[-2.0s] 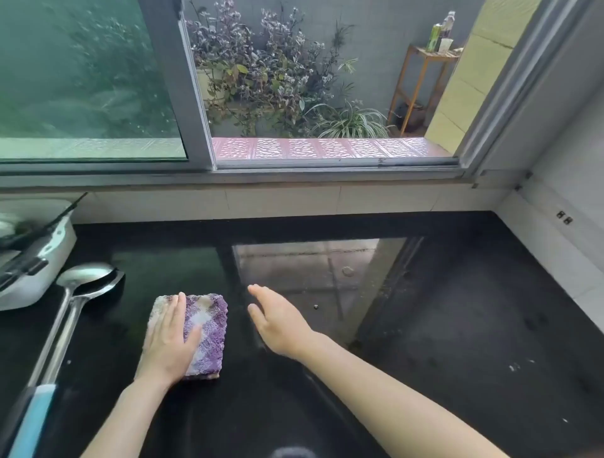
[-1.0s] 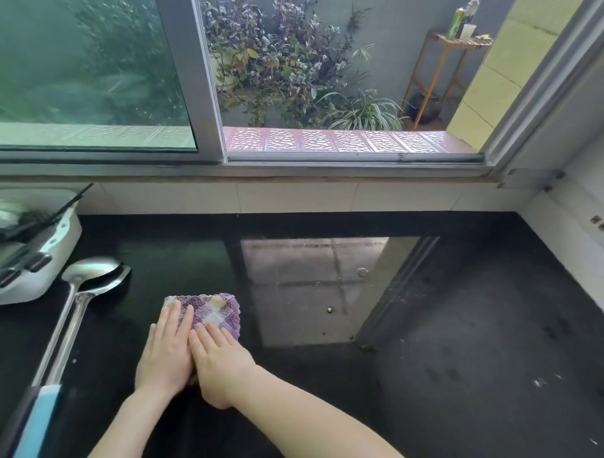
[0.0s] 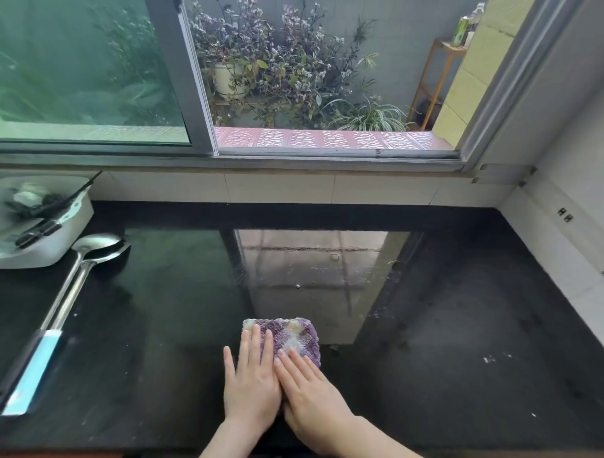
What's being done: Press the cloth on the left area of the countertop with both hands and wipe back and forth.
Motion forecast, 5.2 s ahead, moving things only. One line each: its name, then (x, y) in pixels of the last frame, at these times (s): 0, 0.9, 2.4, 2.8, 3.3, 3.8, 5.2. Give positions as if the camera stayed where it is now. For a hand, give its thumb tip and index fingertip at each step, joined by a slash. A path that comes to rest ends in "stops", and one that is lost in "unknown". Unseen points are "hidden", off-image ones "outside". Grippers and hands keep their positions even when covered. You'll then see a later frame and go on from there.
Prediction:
purple and white checkered cloth: (280, 362) (298, 377) (294, 281) (292, 253) (294, 223) (297, 218) (336, 280)
left hand: (269, 367)/(261, 333) (284, 386)/(281, 356) (283, 284)/(278, 261) (285, 259)/(279, 235) (288, 229)/(283, 205) (290, 221)/(286, 201) (330, 279)/(323, 258)
right hand: (286, 407)/(276, 373) (294, 390)/(293, 358) (291, 294)/(293, 278) (286, 261)/(288, 235) (289, 233)/(291, 210) (297, 227)/(294, 204) (334, 284)/(333, 260)

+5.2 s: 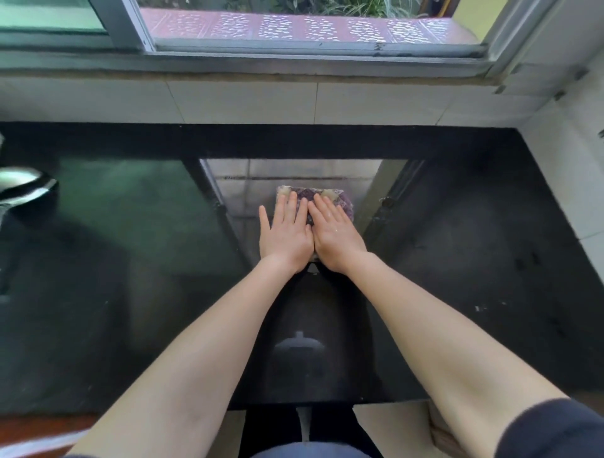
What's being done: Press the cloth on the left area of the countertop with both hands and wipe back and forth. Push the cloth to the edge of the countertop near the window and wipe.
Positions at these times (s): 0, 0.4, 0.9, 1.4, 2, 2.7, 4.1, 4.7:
purple and white checkered cloth: (315, 222) (318, 269) (320, 319) (321, 345) (355, 342) (389, 337) (366, 248) (359, 203)
left hand: (308, 221)/(300, 196) (309, 269)/(302, 239) (311, 324)/(302, 288) (312, 355)/(304, 321) (351, 351)/(337, 318) (389, 339)/(368, 313) (365, 246)/(352, 216) (357, 200)/(345, 174)
right hand: (313, 227)/(312, 198) (314, 271)/(316, 241) (317, 325)/(320, 290) (320, 354)/(321, 318) (356, 348)/(354, 314) (387, 343)/(384, 308) (363, 250)/(363, 221) (355, 206)/(354, 178)

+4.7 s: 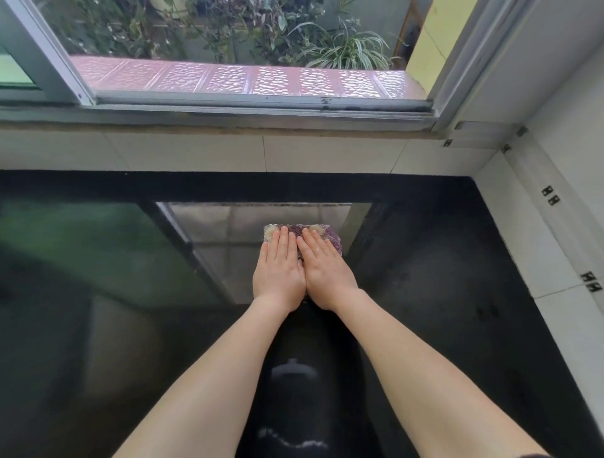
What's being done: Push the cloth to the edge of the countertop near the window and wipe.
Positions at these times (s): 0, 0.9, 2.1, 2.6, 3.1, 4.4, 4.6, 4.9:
purple and white checkered cloth: (303, 259) (303, 193) (344, 217) (360, 267) (373, 338) (417, 422) (440, 423) (438, 413)
left hand: (299, 256)/(289, 229) (299, 190)/(291, 169) (344, 216)/(334, 194) (360, 266)/(350, 238) (375, 340)/(359, 302) (420, 442)/(397, 396) (443, 439)/(418, 395) (439, 427)/(416, 386)
right hand: (300, 261)/(300, 232) (303, 199)/(300, 171) (343, 217)/(342, 194) (359, 269)/(358, 241) (374, 344)/(371, 313) (427, 436)/(418, 392) (448, 432)/(439, 389) (445, 422)/(436, 380)

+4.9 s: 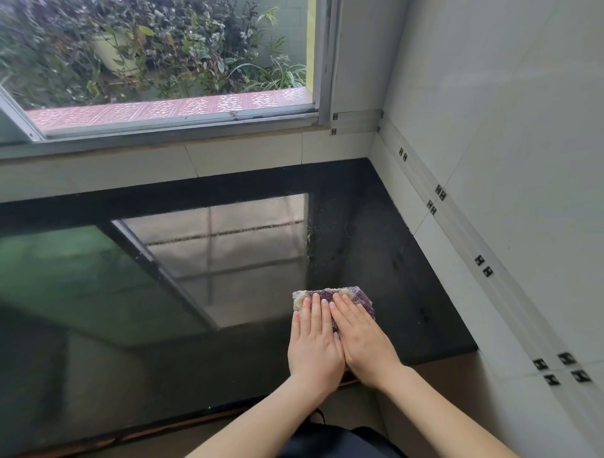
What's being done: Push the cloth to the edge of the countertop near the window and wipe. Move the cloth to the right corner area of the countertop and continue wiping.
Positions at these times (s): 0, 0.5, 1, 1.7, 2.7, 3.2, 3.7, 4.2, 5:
purple and white checkered cloth: (335, 328) (330, 289) (320, 242) (307, 192) (311, 180) (351, 179) (357, 193) (388, 247) (412, 315)
left hand: (333, 336)/(322, 314) (330, 290)/(318, 263) (319, 240)/(307, 219) (306, 191)/(296, 175) (308, 176)/(302, 163) (346, 176)/(342, 160) (355, 194)/(349, 176) (389, 255)/(381, 230) (411, 324)/(403, 290)
right hand: (337, 330)/(334, 305) (330, 290)/(329, 266) (321, 245)/(319, 220) (308, 198)/(304, 173) (312, 186)/(308, 161) (348, 175)/(349, 160) (356, 187)/(358, 175) (387, 242)/(389, 226) (410, 303)/(416, 291)

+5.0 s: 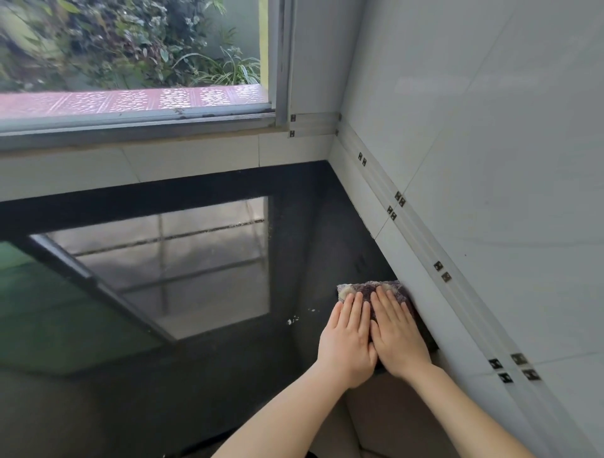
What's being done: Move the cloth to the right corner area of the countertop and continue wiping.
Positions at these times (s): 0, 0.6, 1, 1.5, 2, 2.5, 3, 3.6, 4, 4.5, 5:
purple and white checkered cloth: (377, 322) (299, 349) (211, 377) (122, 403) (24, 436) outside outside (4, 349) (116, 310) (234, 280) (310, 267)
left hand: (378, 333)/(368, 298) (291, 364)/(287, 323) (195, 395)/(196, 349) (98, 427)/(98, 379) outside/(7, 415) outside outside outside (102, 330)/(101, 300) (222, 291)/(222, 255) (307, 273)/(303, 244)
right hand: (375, 311)/(380, 297) (292, 340)/(306, 315) (202, 369)/(224, 340) (107, 398)/(140, 366) outside/(25, 391) outside outside outside (92, 310)/(110, 275) (228, 281)/(241, 262) (305, 265)/(314, 241)

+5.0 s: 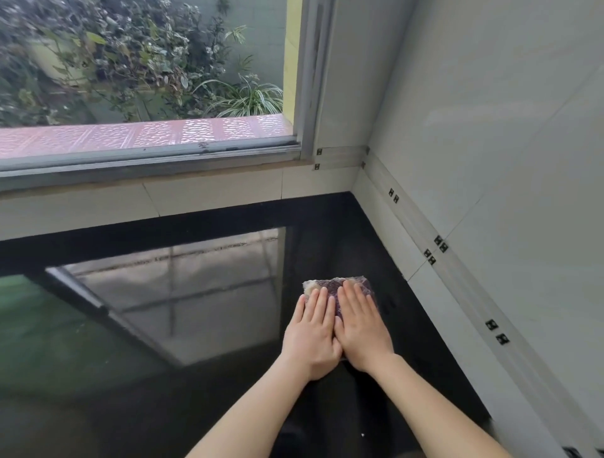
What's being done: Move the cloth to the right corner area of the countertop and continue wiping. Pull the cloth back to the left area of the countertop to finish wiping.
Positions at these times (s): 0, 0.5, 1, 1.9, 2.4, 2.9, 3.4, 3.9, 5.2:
purple and white checkered cloth: (342, 316) (383, 309) (375, 278) (351, 239) (259, 260) (109, 292) outside outside (285, 228)
left hand: (339, 325)/(333, 290) (384, 313)/(374, 283) (377, 283)/(368, 257) (346, 243)/(339, 222) (250, 266)/(246, 242) (93, 304)/(91, 274) outside outside (282, 231)/(277, 210)
right hand: (336, 315)/(344, 285) (381, 305)/(385, 278) (375, 277)/(376, 252) (344, 237)/(348, 217) (250, 257)/(258, 235) (90, 290)/(108, 261) outside outside (281, 224)/(285, 206)

